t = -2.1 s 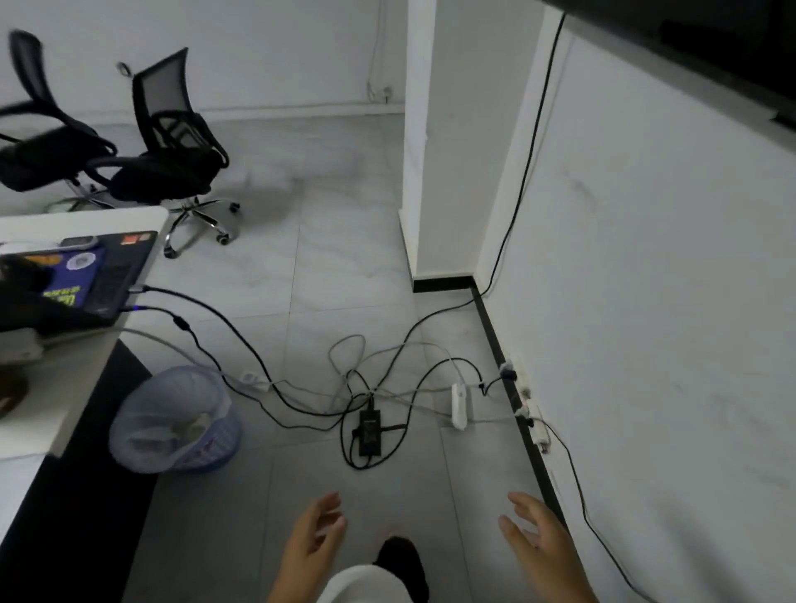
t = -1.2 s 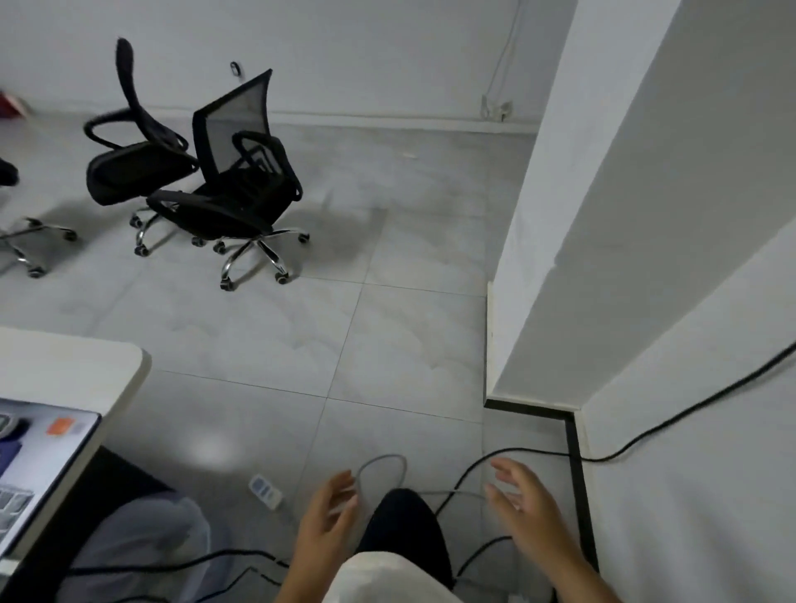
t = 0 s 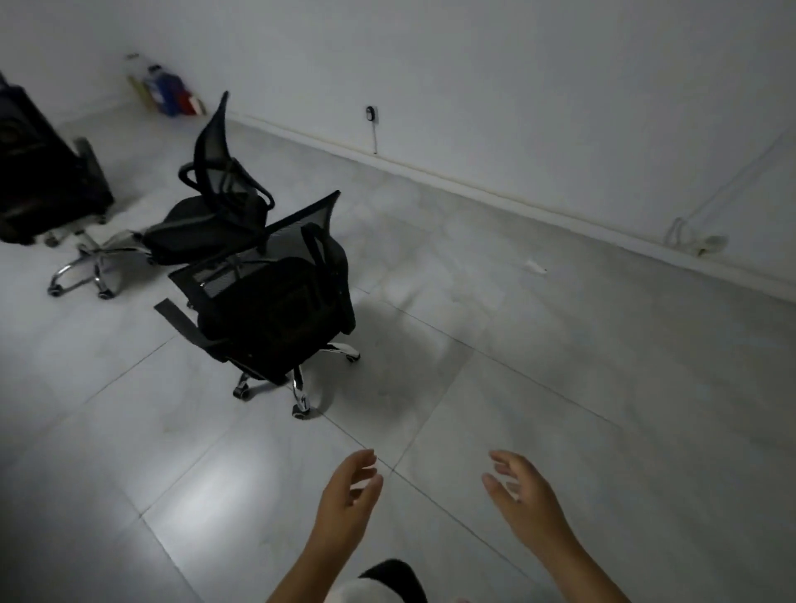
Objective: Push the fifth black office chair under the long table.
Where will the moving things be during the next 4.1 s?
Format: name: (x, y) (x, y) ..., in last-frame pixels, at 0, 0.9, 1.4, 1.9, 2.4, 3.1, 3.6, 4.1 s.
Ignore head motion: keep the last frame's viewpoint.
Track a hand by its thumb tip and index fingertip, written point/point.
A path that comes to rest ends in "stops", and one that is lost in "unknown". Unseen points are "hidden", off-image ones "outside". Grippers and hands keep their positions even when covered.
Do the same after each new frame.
black mesh office chair: (274, 305) (274, 305) (278, 293) (279, 289) (261, 279) (213, 275) (146, 283) (77, 302)
left hand: (376, 479)/(380, 457) (308, 265)/(301, 261) (241, 241)/(223, 244) (291, 223)/(279, 225) (274, 187)/(279, 223) (215, 197)/(223, 232) (135, 209)/(151, 245) (115, 244)/(101, 248)
right hand: (484, 478)/(485, 455) (386, 240)/(383, 234) (322, 232)/(318, 217) (331, 200)/(321, 185) (298, 192)/(289, 180) (242, 198)/(230, 186) (178, 214)/(163, 200) (85, 225)/(66, 211)

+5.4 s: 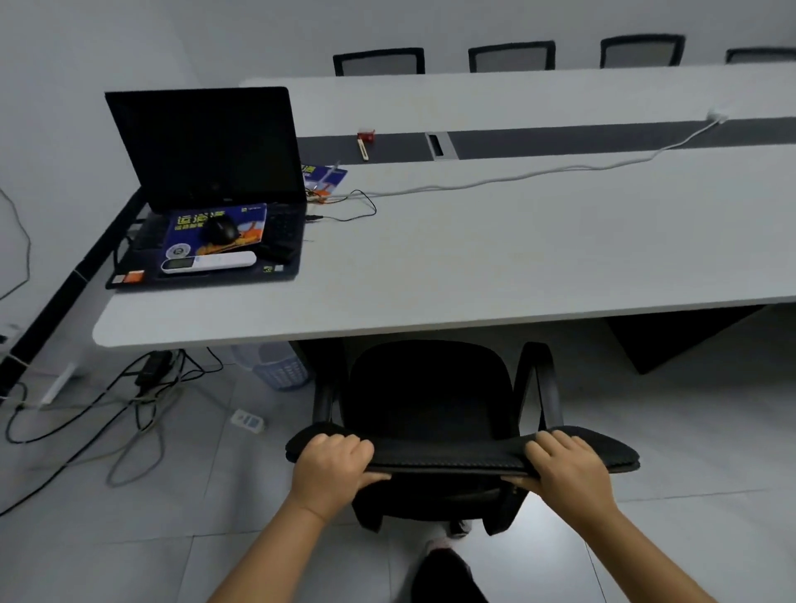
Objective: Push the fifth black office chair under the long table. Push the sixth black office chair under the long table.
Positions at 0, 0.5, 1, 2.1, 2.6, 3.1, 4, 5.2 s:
black mesh office chair: (433, 429) (420, 388) (413, 384) (447, 412) stops
left hand: (398, 465)/(353, 471) (386, 354)/(347, 368) (379, 332)/(353, 341) outside unknown
right hand: (493, 456)/(534, 465) (468, 354)/(496, 356) (457, 315)/(485, 335) outside unknown

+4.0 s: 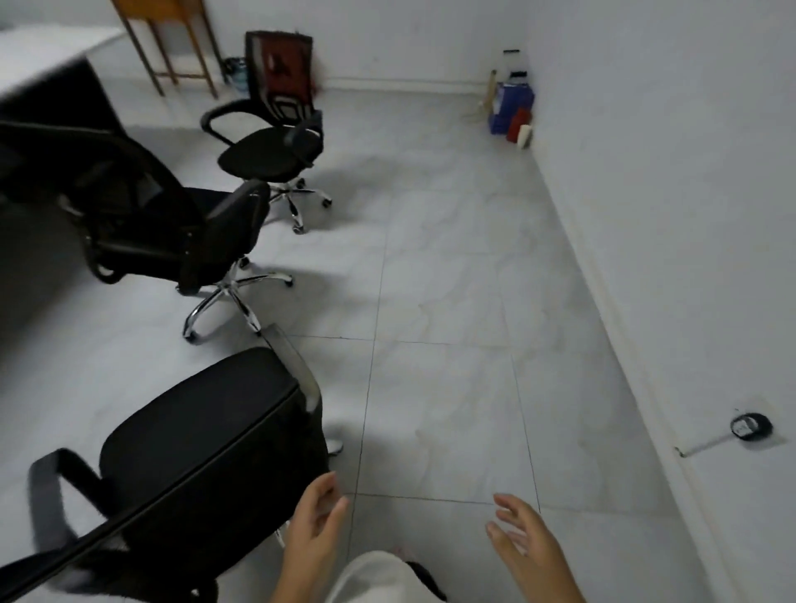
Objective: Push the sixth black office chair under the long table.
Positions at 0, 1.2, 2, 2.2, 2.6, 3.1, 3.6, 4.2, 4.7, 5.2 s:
black mesh office chair: (199, 472) (220, 445) (213, 424) (185, 416) (82, 406) outside outside outside outside outside
left hand: (345, 499)/(341, 474) (121, 503)/(88, 503) (191, 398)/(165, 438) (143, 386)/(129, 444) outside outside outside outside outside outside
right hand: (482, 533)/(485, 505) (206, 414)/(250, 410) (235, 329)/(260, 313) (196, 320)/(227, 305) (63, 306)/(112, 296) outside outside outside outside outside

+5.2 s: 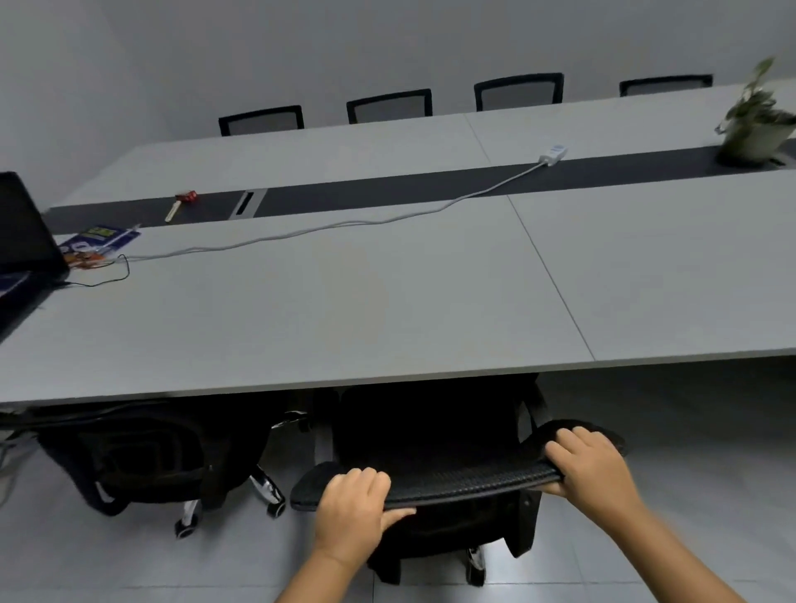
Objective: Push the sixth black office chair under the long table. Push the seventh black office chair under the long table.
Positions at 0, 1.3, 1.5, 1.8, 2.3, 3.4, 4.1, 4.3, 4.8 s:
black mesh office chair: (433, 472) (449, 440) stops
left hand: (416, 545)/(377, 517) (401, 436)/(402, 432) (469, 572)/(503, 576) outside unknown
right hand: (534, 493)/(565, 469) (503, 456)/(522, 429) outside unknown

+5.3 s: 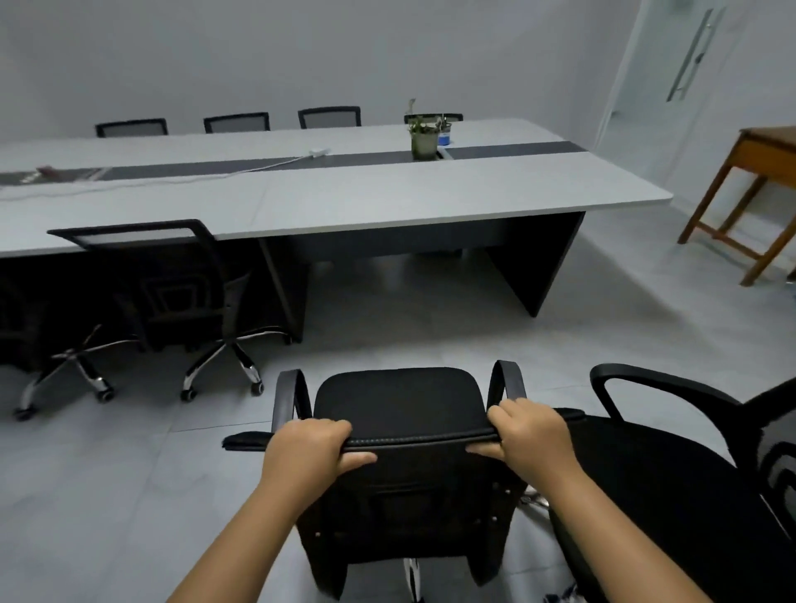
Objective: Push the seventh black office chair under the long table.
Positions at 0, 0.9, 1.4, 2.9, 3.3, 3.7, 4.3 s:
black mesh office chair: (404, 460) (360, 336) (326, 319) (337, 290) (348, 282) (339, 272) (338, 265)
left hand: (377, 473)/(328, 464) (331, 251)/(304, 277) (294, 232)/(267, 258) (275, 205)/(257, 225) (310, 214)/(293, 209) (305, 180)/(288, 200) (335, 187)/(338, 198)
right hand: (458, 449)/(506, 439) (377, 252)/(408, 265) (341, 255)/(366, 245) (313, 229)/(339, 231) (356, 218)/(372, 205) (346, 206)/(362, 194) (359, 209)/(372, 206)

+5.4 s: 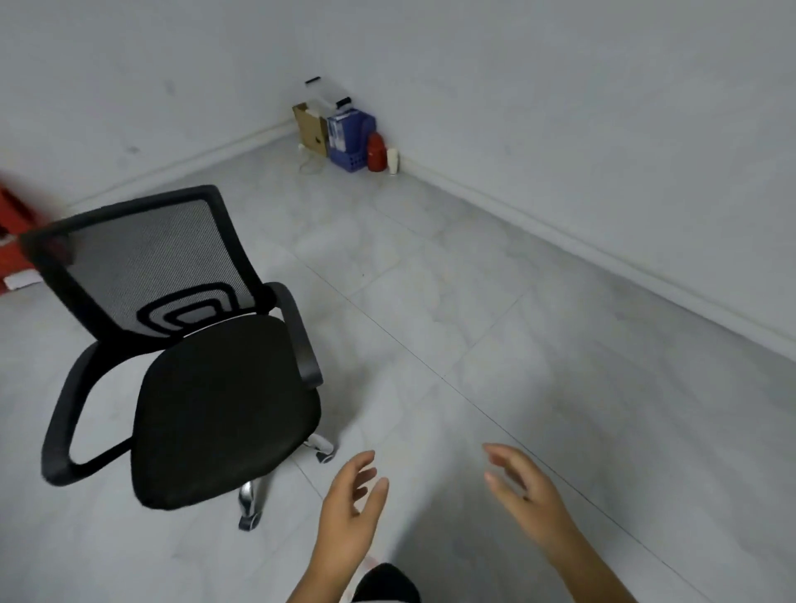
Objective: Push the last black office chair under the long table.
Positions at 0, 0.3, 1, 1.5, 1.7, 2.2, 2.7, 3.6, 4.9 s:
black mesh office chair: (199, 361) (199, 361) (199, 361) (199, 361) (199, 361) (199, 361) (223, 414) (205, 421) outside
left hand: (383, 482)/(381, 459) (366, 360)/(364, 343) (370, 201)/(366, 186) (282, 178)/(274, 174) (249, 163)/(240, 159) (201, 181)/(189, 183) (156, 198)/(177, 213) (135, 209)/(175, 233) outside
right hand: (485, 484)/(479, 456) (465, 359)/(466, 332) (423, 176)/(418, 165) (310, 153)/(303, 144) (272, 149)/(264, 142) (184, 165)/(177, 160) (113, 225)/(90, 238) (97, 215)/(93, 232) outside

